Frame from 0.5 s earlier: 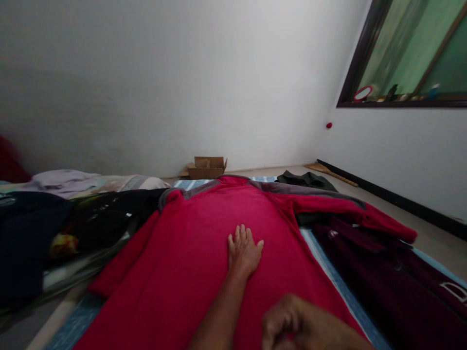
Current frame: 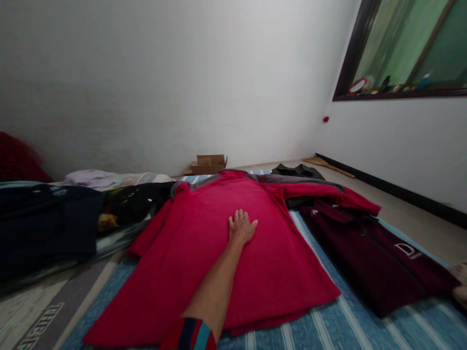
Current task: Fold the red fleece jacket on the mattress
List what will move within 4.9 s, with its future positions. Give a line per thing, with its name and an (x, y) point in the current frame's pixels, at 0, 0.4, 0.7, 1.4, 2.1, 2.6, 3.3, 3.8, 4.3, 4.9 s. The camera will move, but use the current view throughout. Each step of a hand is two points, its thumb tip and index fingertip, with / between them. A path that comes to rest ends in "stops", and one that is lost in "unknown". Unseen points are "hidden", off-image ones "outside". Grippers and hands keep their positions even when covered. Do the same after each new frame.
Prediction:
left hand: (255, 220)/(245, 213) (262, 243)/(253, 230) (265, 260)/(254, 242) unknown

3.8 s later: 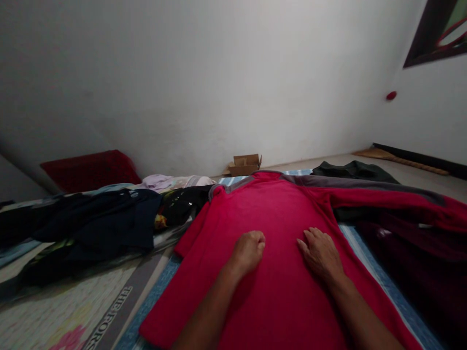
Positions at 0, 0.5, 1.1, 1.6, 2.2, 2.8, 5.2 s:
left hand: (260, 244)/(265, 250) (267, 244)/(269, 242) (270, 241)/(270, 248) (267, 237)/(268, 244) (269, 240)/(270, 245) (266, 238)/(267, 243) (265, 225)/(271, 228)

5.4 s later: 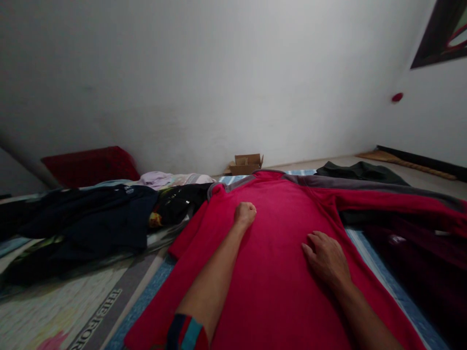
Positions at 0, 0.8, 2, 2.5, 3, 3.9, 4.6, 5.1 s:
right hand: (304, 244)/(306, 240) (305, 243)/(306, 240) (304, 243)/(305, 241) (304, 241)/(305, 241) (306, 242)/(308, 241) outside outside outside

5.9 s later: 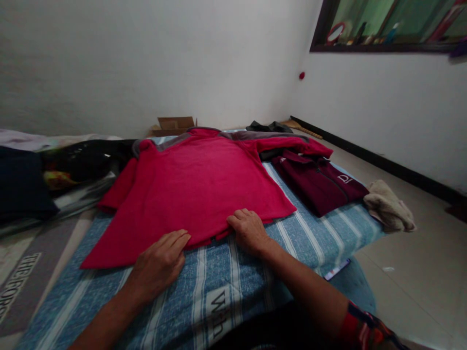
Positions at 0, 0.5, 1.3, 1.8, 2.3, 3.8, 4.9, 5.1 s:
red fleece jacket: (201, 182) (201, 182) (206, 189) (200, 190) (205, 205) stops
left hand: (180, 251)/(190, 237) (178, 250)/(187, 238) (162, 250)/(176, 243) (146, 247)/(162, 245) (155, 287)/(178, 268) (189, 220)/(176, 206) unknown
right hand: (234, 226)/(230, 226) (235, 227)/(230, 226) (254, 229)/(242, 224) (258, 224)/(242, 221) (266, 244)/(250, 242) (228, 230)/(232, 208) (242, 210)/(251, 195) (243, 210)/(251, 196)

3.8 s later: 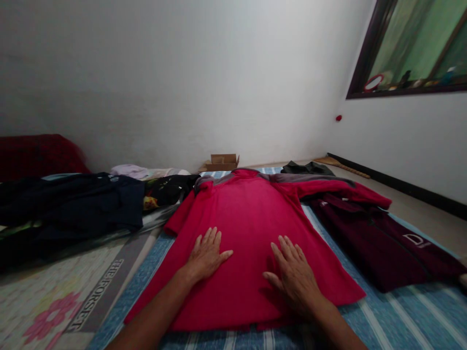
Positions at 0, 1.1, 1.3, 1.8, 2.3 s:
right hand: (267, 273)/(272, 247) (281, 252)/(291, 236) stops

